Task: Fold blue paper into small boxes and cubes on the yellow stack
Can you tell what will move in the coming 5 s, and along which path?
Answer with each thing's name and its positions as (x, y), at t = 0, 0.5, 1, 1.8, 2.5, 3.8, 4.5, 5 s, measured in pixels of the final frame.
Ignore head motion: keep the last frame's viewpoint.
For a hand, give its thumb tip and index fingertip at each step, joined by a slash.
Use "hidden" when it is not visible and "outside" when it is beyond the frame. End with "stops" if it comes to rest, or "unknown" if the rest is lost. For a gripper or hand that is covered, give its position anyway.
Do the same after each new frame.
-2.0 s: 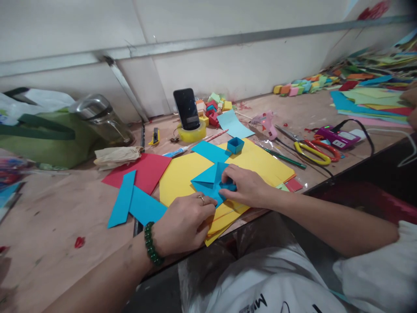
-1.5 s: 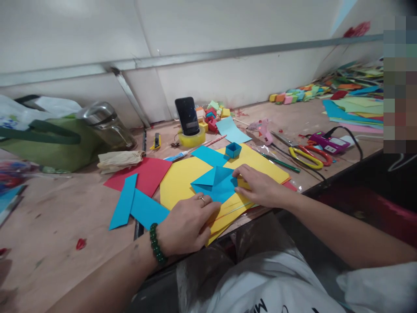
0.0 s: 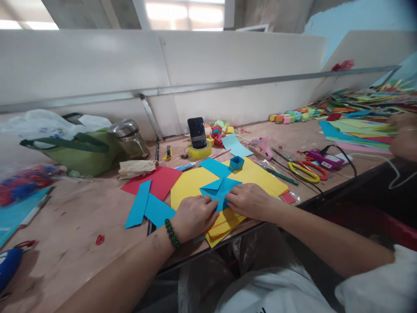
blue origami paper with folded corners: (220, 191) (220, 192) (222, 194) (215, 199) stops
right hand: (224, 200)/(226, 200) (232, 200)/(227, 200) (233, 189)/(221, 190) (227, 197)/(226, 203) (221, 203)/(229, 204) (214, 201)/(221, 198) (214, 201)/(219, 195) (219, 203)/(217, 183)

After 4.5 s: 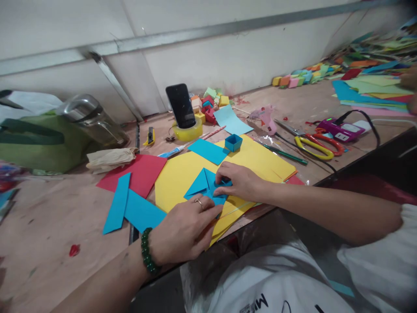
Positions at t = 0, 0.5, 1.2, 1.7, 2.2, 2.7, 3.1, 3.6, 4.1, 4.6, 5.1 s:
blue origami paper with folded corners: (207, 189) (209, 189) (209, 188) (209, 188) (209, 188) (209, 188) (211, 188) (210, 187) (203, 197) (182, 177) (194, 189)
left hand: (207, 223)/(218, 216) (208, 224)/(214, 219) (205, 221)/(215, 215) (204, 220)/(214, 215) (223, 231)/(219, 210) (215, 234)/(211, 224) (213, 235)/(205, 234) (213, 228)/(209, 229) (191, 183)/(183, 169) (155, 163)/(161, 167) (176, 171)/(180, 180)
right hand: (208, 191)/(213, 183) (214, 193)/(210, 169) (219, 181)/(228, 184) (220, 186)/(223, 178) (223, 197)/(221, 198) (220, 199)/(223, 186) (228, 186)/(227, 178) (226, 181)/(227, 175) (204, 192)/(204, 178) (173, 171)/(175, 160) (178, 172)/(179, 160)

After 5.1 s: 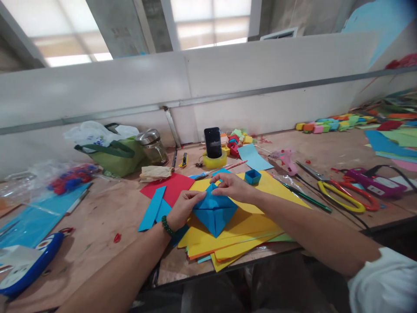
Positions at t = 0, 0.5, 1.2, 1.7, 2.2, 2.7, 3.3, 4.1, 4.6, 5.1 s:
blue origami paper with folded corners: (214, 210) (215, 218) (210, 206) (205, 188) (199, 188) (204, 183) stops
left hand: (203, 191)/(203, 200) (204, 193)/(203, 204) (194, 181)/(193, 189) (197, 188)/(196, 189) (196, 185)/(196, 183) (188, 183)/(189, 172) (202, 193)/(201, 186) (196, 185)/(186, 179) (199, 187)/(197, 184) (197, 185)/(197, 185)
right hand: (204, 193)/(205, 184) (203, 201)/(202, 189) (201, 196)/(198, 182) (202, 183)/(203, 181) (209, 188)/(196, 168) (205, 187)/(202, 186) (206, 196)/(197, 179) (200, 184)/(208, 185) (202, 180)/(204, 174) (202, 183)/(204, 177)

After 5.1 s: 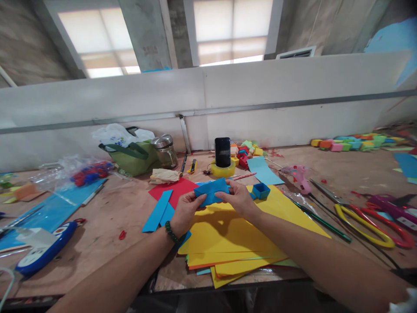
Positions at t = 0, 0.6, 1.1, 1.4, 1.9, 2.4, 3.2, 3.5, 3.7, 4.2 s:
right hand: (208, 192)/(211, 185) (208, 192)/(211, 186) (209, 189)/(216, 193) (209, 190)/(215, 194) (208, 194)/(212, 189) (208, 193)/(214, 190) (209, 193)/(216, 194) (211, 193)/(212, 191) (214, 194)/(210, 190) (223, 200)/(215, 201)

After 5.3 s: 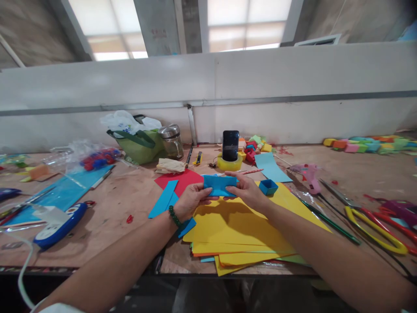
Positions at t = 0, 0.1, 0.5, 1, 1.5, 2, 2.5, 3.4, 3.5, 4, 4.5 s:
left hand: (210, 186)/(210, 187) (210, 185)/(210, 193) (213, 187)/(210, 193) (211, 184)/(211, 191) (211, 185)/(212, 190) (212, 186)/(212, 190) (212, 187)/(211, 188) (207, 178)/(200, 190) (208, 180)/(201, 190) (208, 179)/(203, 188) (211, 183)/(210, 192)
right hand: (219, 186)/(216, 172) (219, 186)/(217, 171) (218, 187)/(216, 171) (216, 190)/(215, 174) (217, 191)/(214, 174) (216, 191)/(215, 179) (217, 189)/(215, 184) (229, 195)/(216, 198) (228, 196)/(215, 199) (227, 195)/(217, 199) (220, 192)/(213, 173)

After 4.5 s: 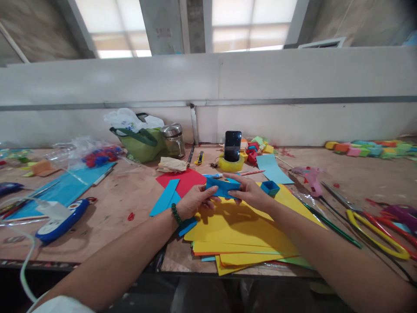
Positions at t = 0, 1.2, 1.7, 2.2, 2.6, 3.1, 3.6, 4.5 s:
blue origami paper with folded corners: (223, 188) (222, 188) (222, 191) (222, 189) (222, 191) (222, 193) (224, 198) (222, 202)
left hand: (213, 183)/(211, 192) (210, 185)/(214, 190) (211, 186)/(212, 188) (205, 183)/(206, 185) (210, 183)/(206, 186) (214, 186)/(206, 189) (219, 196)/(214, 195) (218, 190)/(211, 202)
right hand: (222, 192)/(215, 173) (220, 190)/(218, 171) (221, 192)/(216, 187) (231, 194)/(220, 192) (231, 195)/(219, 196) (230, 200)/(221, 200) (217, 199)/(220, 203) (214, 201)/(222, 208)

